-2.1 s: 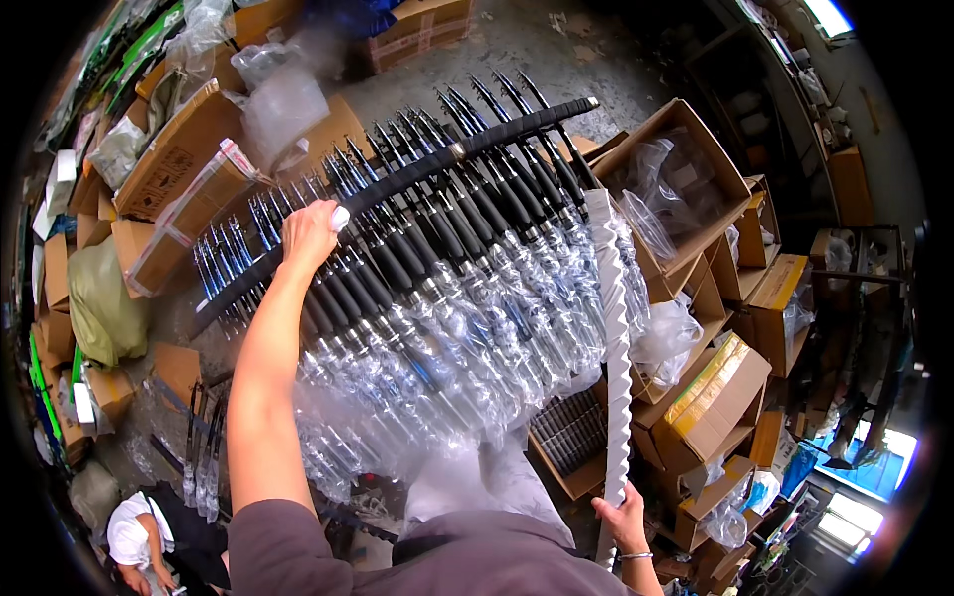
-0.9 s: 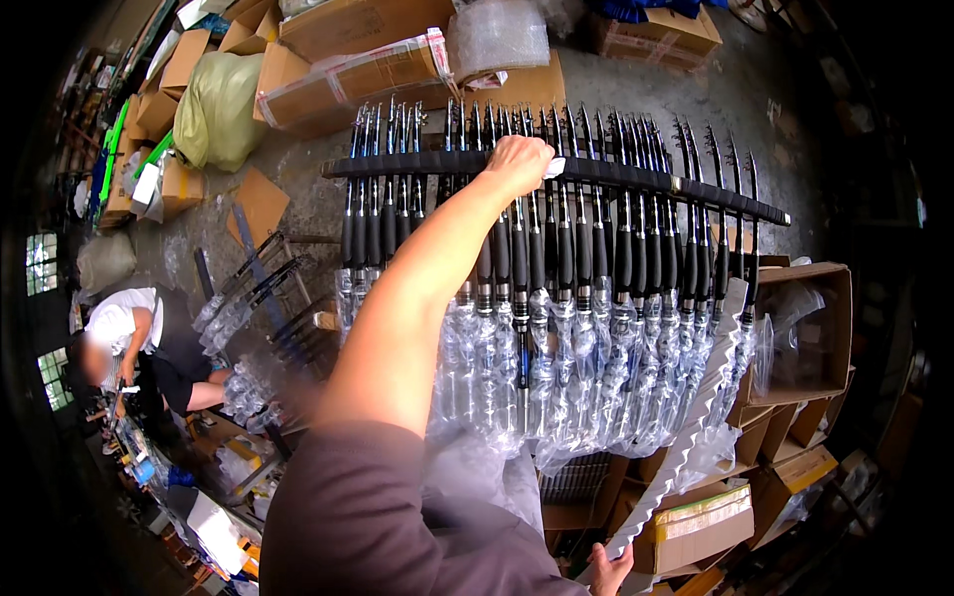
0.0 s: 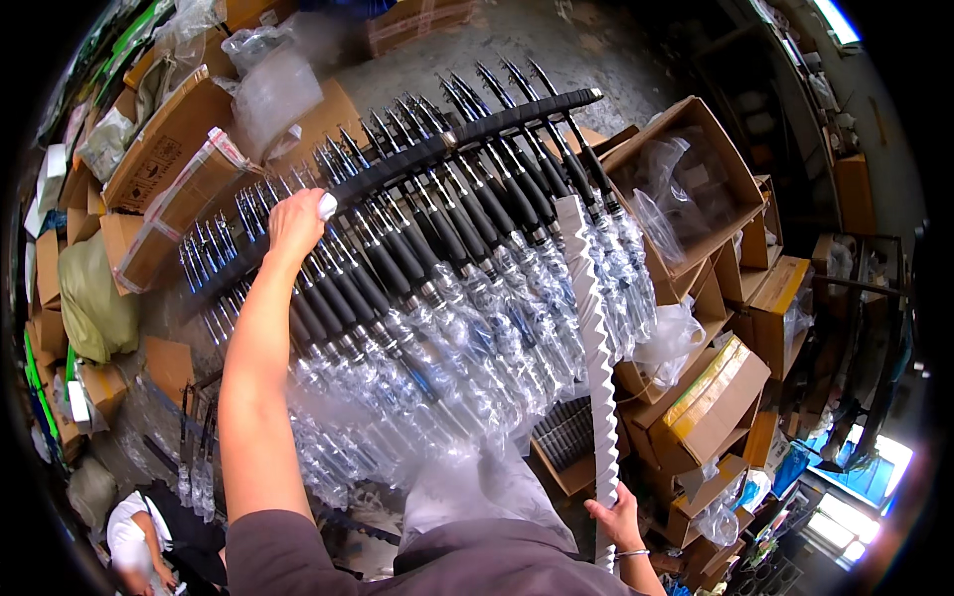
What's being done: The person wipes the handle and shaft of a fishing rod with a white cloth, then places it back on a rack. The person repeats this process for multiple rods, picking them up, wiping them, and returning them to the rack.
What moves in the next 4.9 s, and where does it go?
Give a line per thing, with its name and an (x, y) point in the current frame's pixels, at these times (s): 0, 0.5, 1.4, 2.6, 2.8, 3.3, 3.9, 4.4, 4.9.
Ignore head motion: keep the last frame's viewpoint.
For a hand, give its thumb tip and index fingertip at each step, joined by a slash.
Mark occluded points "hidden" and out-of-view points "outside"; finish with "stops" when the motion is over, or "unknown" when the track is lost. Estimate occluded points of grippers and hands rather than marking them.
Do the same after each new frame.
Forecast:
white notched foam strip: (599, 358) (593, 367) (477, 392) (416, 364) (419, 360) (419, 363) (425, 366) (440, 355) (448, 349)
black notched bar: (379, 176) (376, 174) (356, 165) stops
white cloth: (326, 206) (323, 208) (372, 459) (353, 406) (354, 403) (346, 409) (347, 415) (336, 414) (333, 411)
left hand: (315, 213)/(321, 197) (317, 220)/(318, 189) (365, 467)/(363, 449) (340, 409)/(341, 398) (342, 407)/(343, 398) (335, 416)/(336, 404) (338, 424)/(334, 403) (332, 425)/(330, 405) (333, 417)/(327, 399)
right hand: (587, 504)/(598, 492) (588, 504)/(599, 490) (501, 397)/(500, 379) (479, 342)/(464, 330) (499, 332)/(482, 318) (508, 323)/(491, 313) (517, 337)/(501, 316) (501, 328)/(495, 317) (503, 325)/(494, 313)

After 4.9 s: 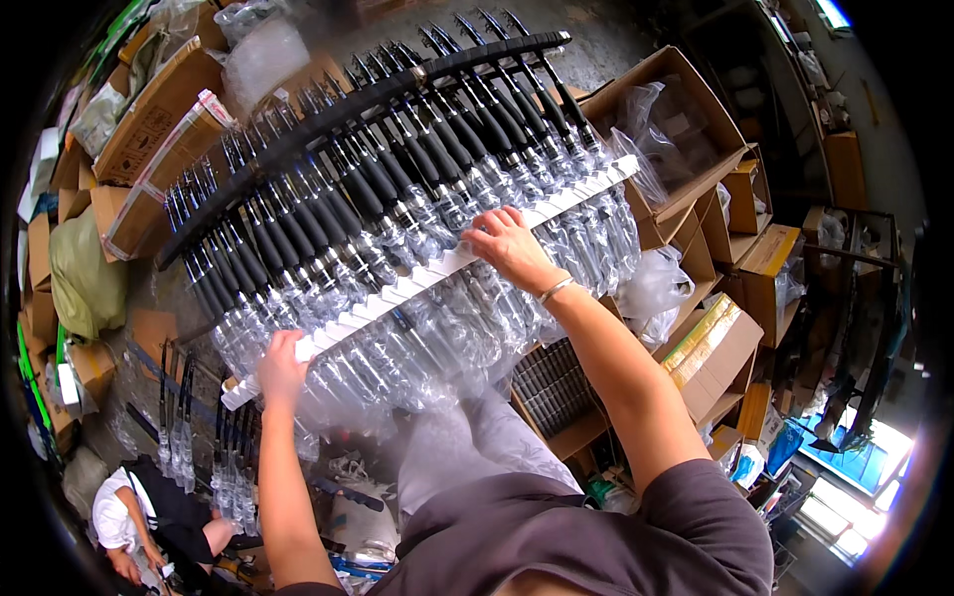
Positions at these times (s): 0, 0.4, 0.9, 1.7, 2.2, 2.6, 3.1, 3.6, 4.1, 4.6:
white notched foam strip: (422, 279) (424, 279) (422, 286) (425, 283) (425, 283) (421, 280) (391, 292) stops
white cloth: (304, 349) (311, 356) (317, 354) (315, 353) (314, 352) (314, 349) (352, 385) (429, 470) (416, 490) (398, 504)
left hand: (305, 356)/(299, 336) (306, 368)/(301, 339) (309, 368)/(309, 339) (312, 367)/(308, 338) (312, 366)/(309, 337) (313, 360)/(308, 337) (346, 396)/(340, 367) (429, 477)/(418, 461) (429, 495)/(415, 490) (404, 503)/(395, 503)
right hand: (477, 251)/(467, 237) (486, 249)/(471, 242) (485, 256)/(475, 248) (488, 264)/(472, 249) (487, 264)/(470, 248) (502, 285)/(486, 264) (610, 457)/(609, 445) (619, 436)/(618, 426) (612, 421)/(609, 411) (552, 399)/(545, 389)

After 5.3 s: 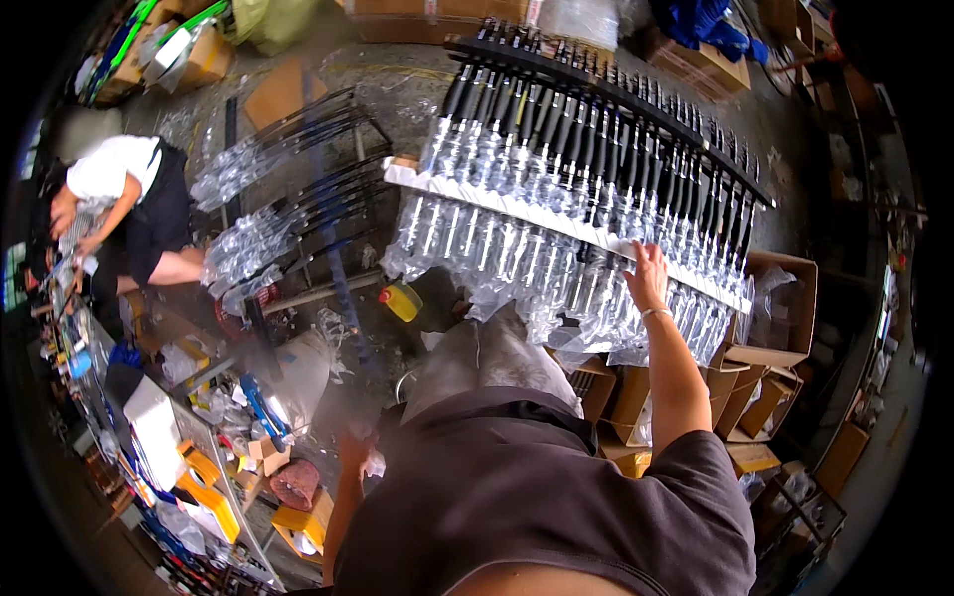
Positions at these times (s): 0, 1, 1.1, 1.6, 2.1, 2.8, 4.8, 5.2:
white cloth: (374, 463) hidden hidden (350, 412) (353, 416) (355, 414) (334, 396) (340, 389)
left hand: (375, 433)/(362, 428) (382, 428)/(361, 426) (388, 427)/(367, 426) (366, 420)/(353, 413) (371, 420)/(361, 419) (375, 418)/(364, 415) (350, 405)/(337, 400) (356, 400)/(349, 396)
right hand: (629, 273)/(636, 244) (595, 319)/(583, 331) (600, 327)/(574, 336) (601, 301)/(558, 318) (600, 295)/(555, 311) (603, 298)/(564, 313) (657, 334)/(627, 329) (665, 365)/(653, 361)

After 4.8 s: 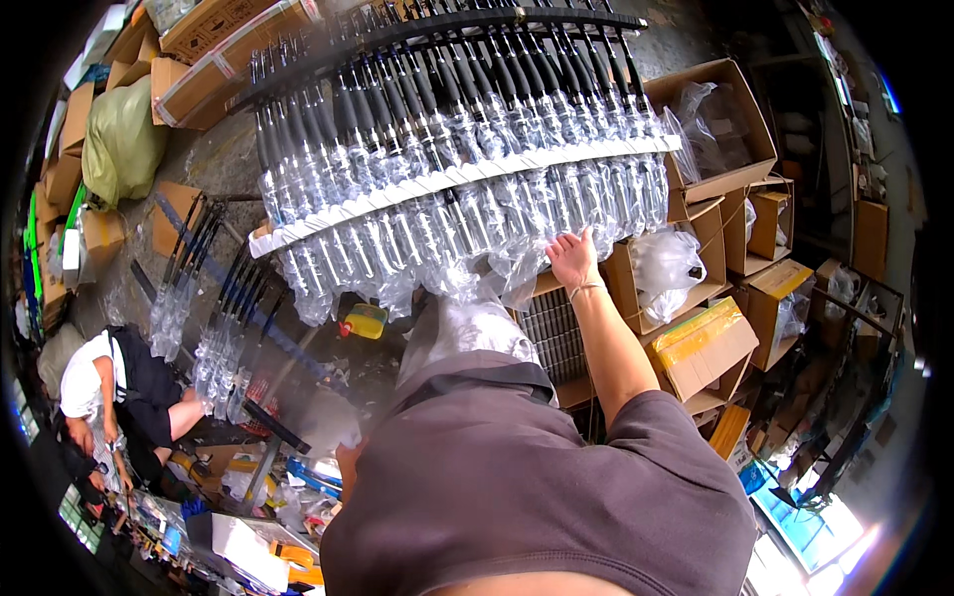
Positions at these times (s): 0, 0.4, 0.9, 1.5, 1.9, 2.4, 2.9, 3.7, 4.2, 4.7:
white notched foam strip: (465, 174) (465, 174) (465, 174) (465, 174) (465, 174) (465, 174) (465, 174) (434, 173) (437, 188) (427, 184)
white cloth: (350, 438) (343, 434) (349, 437) (387, 453) (414, 463) (445, 460) (457, 456) (415, 465) (410, 466) (398, 467)
left hand: (366, 439)/(356, 440) (361, 436)/(354, 435) (366, 438)/(359, 440) (370, 430)/(366, 432) (405, 435)/(398, 438) (428, 437)/(421, 440) (434, 438)/(428, 440) (425, 458)/(417, 463) (421, 458)/(413, 460) (412, 458)/(401, 459)
right hand: (592, 226)/(563, 235) (624, 248)/(609, 251) (623, 225)/(601, 226) (630, 222)/(608, 229) (638, 205)/(628, 215) (627, 155)/(628, 169) (613, 174)/(615, 183) (468, 173)/(459, 149) (468, 186)/(456, 169) (464, 177)/(447, 166)

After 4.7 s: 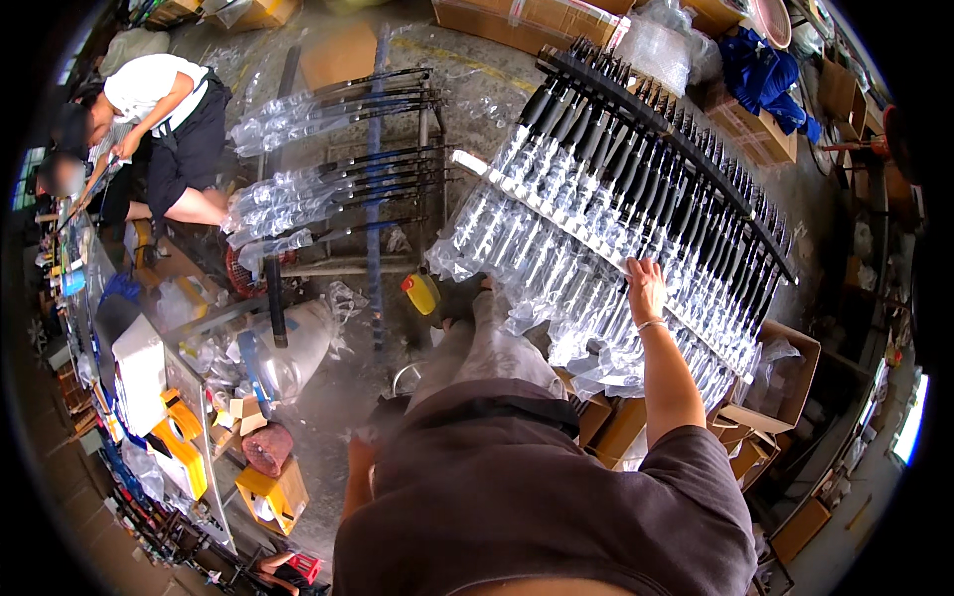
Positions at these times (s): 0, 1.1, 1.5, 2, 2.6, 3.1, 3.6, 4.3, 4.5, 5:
white notched foam strip: (611, 261) (627, 272) (628, 271) (633, 268) (630, 265) (629, 268) (628, 264) (622, 261) (614, 259) (560, 246)
white cloth: (362, 434) hidden hidden hidden hidden hidden (355, 398) (384, 425) (385, 423) (390, 417)
left hand: (383, 437)/(369, 430) (352, 373)/(340, 363) (354, 366)/(342, 356) (356, 360)/(345, 351) (360, 357)/(349, 349) (362, 368)/(351, 361) (372, 405)/(362, 400) (401, 431)/(390, 428) (404, 430)/(392, 430) (410, 419)/(400, 417)
right hand: (632, 279)/(630, 262) (633, 282)/(630, 273) (634, 279)/(630, 272) (635, 276)/(630, 270) (633, 273)/(630, 266) (633, 275)/(629, 269) (644, 276)/(638, 269) (647, 283)/(643, 269) (643, 287)/(646, 261) (608, 238)/(603, 218)

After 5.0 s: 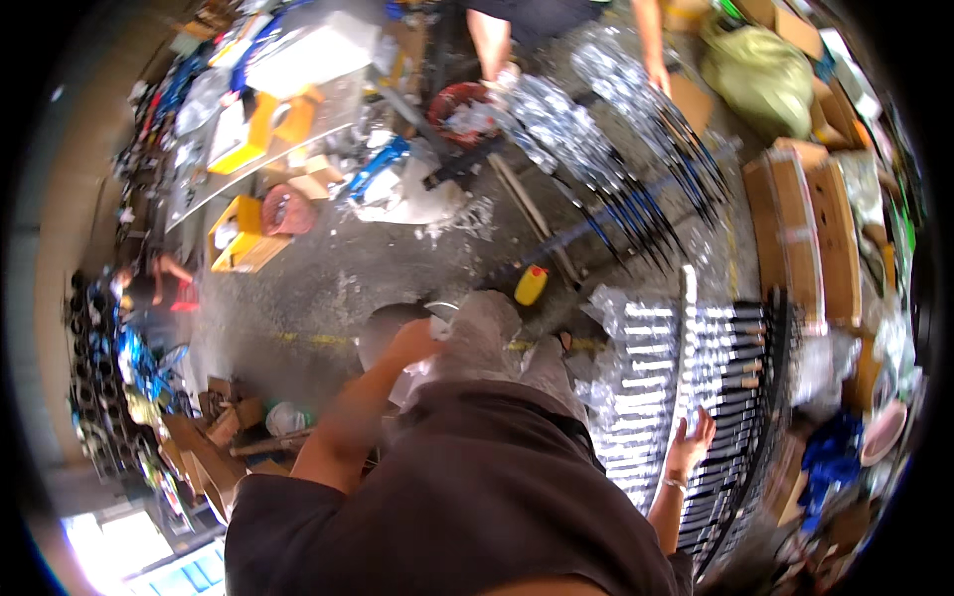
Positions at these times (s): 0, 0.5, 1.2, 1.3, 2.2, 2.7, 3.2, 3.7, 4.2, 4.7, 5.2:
white cloth: (438, 328) (406, 353) (354, 280) (348, 287) (453, 222) (439, 235) (413, 267) (416, 297) (479, 307) (529, 350) (510, 274)
left hand: (450, 347)/(441, 335) (437, 339)/(428, 327) (338, 287)/(347, 289) (327, 293)/(335, 296) (454, 231)/(469, 229) (437, 240)/(451, 228) (388, 257)/(422, 243) (414, 300)/(433, 292) (467, 283)/(476, 273) (492, 244)/(496, 237) (499, 280)/(511, 270)
right hand: (686, 422)/(699, 410) (612, 393)/(616, 379) (486, 378)/(483, 372) (482, 386)/(479, 380) (484, 307)/(484, 297) (449, 275)/(474, 254) (428, 300)/(462, 271) (404, 305)/(436, 275) (469, 318)/(484, 308) (538, 352)/(543, 342) (503, 291)/(510, 279)

